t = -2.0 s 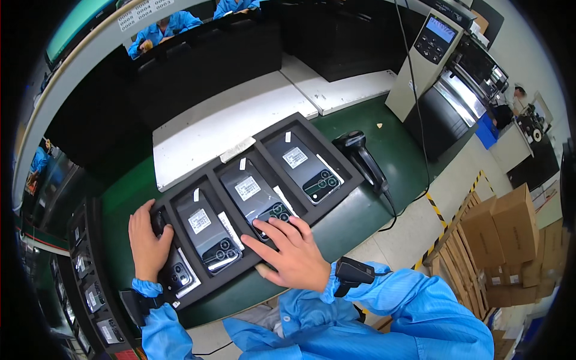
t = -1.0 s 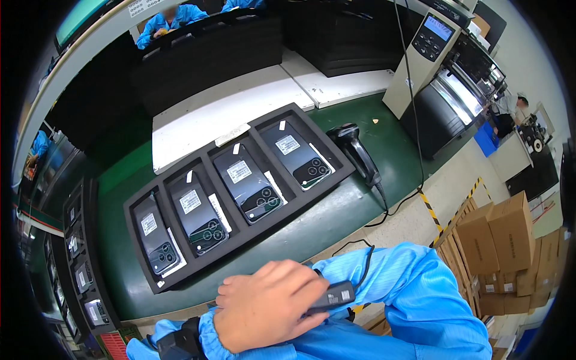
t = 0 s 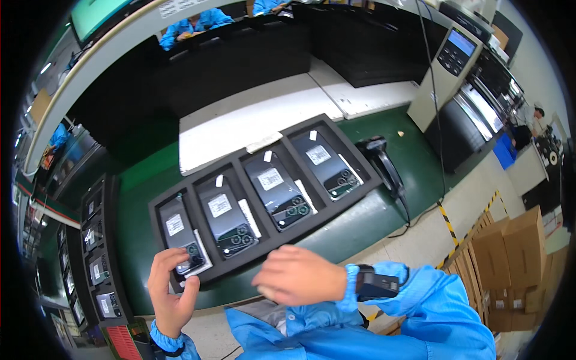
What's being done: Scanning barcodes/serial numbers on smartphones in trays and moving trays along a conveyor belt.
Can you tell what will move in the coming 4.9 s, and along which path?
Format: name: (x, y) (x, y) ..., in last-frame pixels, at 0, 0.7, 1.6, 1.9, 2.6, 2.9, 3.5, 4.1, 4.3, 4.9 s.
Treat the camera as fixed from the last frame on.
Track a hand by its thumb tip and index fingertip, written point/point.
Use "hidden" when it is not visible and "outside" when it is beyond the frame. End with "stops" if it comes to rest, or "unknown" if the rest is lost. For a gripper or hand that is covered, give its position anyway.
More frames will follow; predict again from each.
black foam phone tray: (261, 197) (252, 198) (252, 114) stops
black foam phone tray: hidden hidden (258, 208) (258, 206) (231, 225) stops
black barcode scanner: (383, 162) (383, 162) (383, 162) (383, 162) (332, 195) (322, 207) (346, 162) (345, 159) (343, 157) (345, 152)
left hand: (197, 282)/(187, 260) (172, 255)/(157, 228) (188, 261)/(175, 230) (174, 267)/(166, 240) (207, 200)/(211, 183) (278, 173)/(279, 165) (299, 176)/(293, 165) (293, 164)/(285, 160) (292, 163)/(287, 159) (293, 161)/(289, 147)
right hand: (268, 289)/(264, 282) (287, 247)/(269, 235) (270, 135)/(266, 120) (367, 125)/(376, 107) (312, 188)/(325, 166) (303, 204)/(318, 180) (336, 167)/(348, 140) (336, 165)/(347, 138) (338, 164)/(346, 136) (342, 157)/(352, 133)

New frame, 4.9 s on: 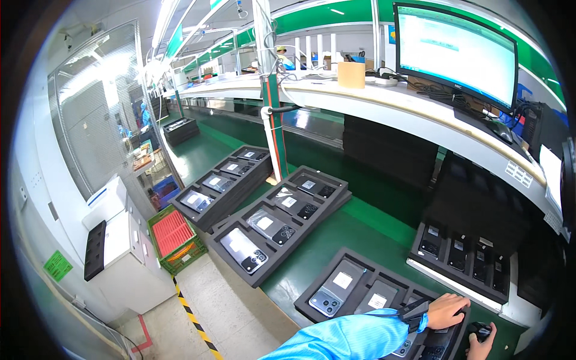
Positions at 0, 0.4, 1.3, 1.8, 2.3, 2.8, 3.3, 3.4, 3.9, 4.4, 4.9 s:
black barcode scanner: (480, 335) (479, 335) (479, 336) (475, 343) (475, 343) (475, 343) (475, 343) (475, 343) (477, 342) (426, 345) (480, 344)
left hand: (459, 316)/(465, 305) (459, 317)/(464, 306) (457, 314)/(466, 301) (448, 311)/(461, 296) (447, 310)/(458, 296) (449, 311)/(459, 297) (454, 315)/(453, 305) (451, 320)/(453, 310) (421, 310)/(428, 301) (417, 305)/(426, 302) (425, 314)/(426, 304)

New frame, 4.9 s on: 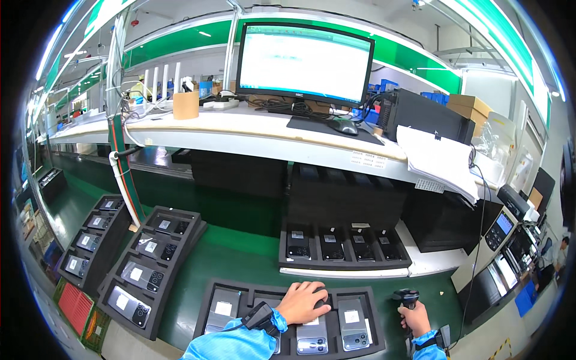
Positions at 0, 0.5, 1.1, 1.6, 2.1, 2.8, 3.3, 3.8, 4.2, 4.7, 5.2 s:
white printed label: hidden hidden hidden hidden hidden hidden hidden hidden hidden (502, 276) (330, 333)
right hand: (399, 309)/(402, 308) (399, 305)/(402, 305) (400, 305)/(402, 306) (400, 305)/(402, 307) (401, 305)/(403, 306) (401, 304)/(403, 306) (402, 304)/(403, 305) (404, 305)/(412, 298) (498, 258)/(493, 258) (491, 279)/(489, 285) (338, 347)/(339, 354)

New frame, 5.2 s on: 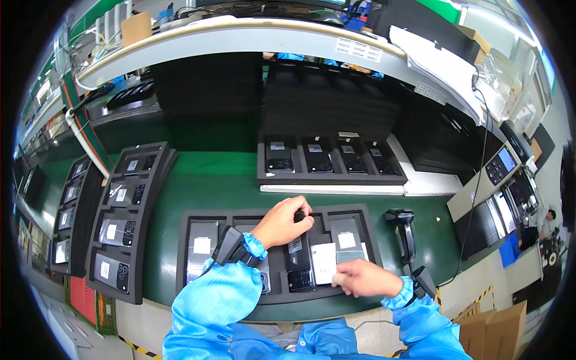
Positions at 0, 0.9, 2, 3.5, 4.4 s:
black barcode scanner: (403, 232) (374, 245) (278, 278) (422, 225) (418, 221)
blue wrapped smartphone: (299, 261) (338, 241) stops
blue wrapped smartphone: (264, 279) (264, 279) (264, 279) (264, 279) (291, 252)
white printed label: (324, 263) (356, 252) stops
left hand: (311, 220)/(304, 215) (250, 215)/(242, 206) (248, 215)/(243, 209) (294, 213)/(284, 201) (295, 221)/(291, 209)
right hand: (334, 279)/(335, 287) (376, 246)/(358, 240) (263, 282)/(268, 288) (418, 231)/(424, 228) (416, 227)/(422, 226)

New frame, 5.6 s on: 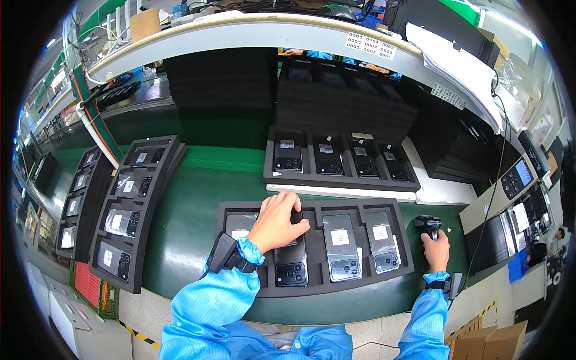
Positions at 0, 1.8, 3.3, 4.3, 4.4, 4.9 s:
black barcode scanner: (429, 231) (436, 245) (285, 258) (444, 230) (443, 231) (436, 238)
blue wrapped smartphone: (239, 229) (239, 229) (239, 229) (246, 261) (243, 261) (230, 252)
left hand: (303, 223)/(294, 209) (310, 210)/(308, 187) (241, 198)/(239, 195) (265, 220)/(256, 190) (260, 215)/(253, 191) (241, 216)/(236, 205)

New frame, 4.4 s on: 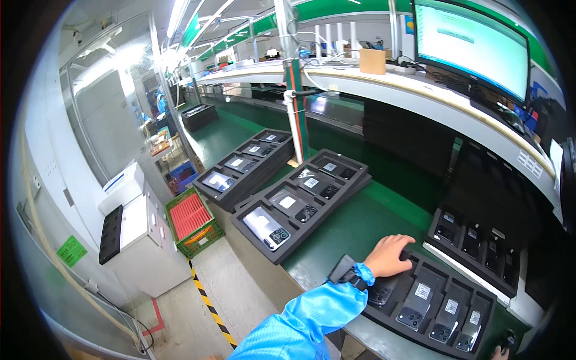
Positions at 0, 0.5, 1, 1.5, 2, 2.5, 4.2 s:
blue wrapped smartphone: (383, 288) (379, 277) (378, 277) (377, 278) (375, 279) (376, 279) (385, 279)
left hand: (406, 262)/(410, 241) (395, 255)/(396, 245) (396, 256)/(392, 246) (395, 255)/(395, 244) (395, 255)/(394, 246) (396, 256)/(395, 246) (405, 255)/(408, 237)

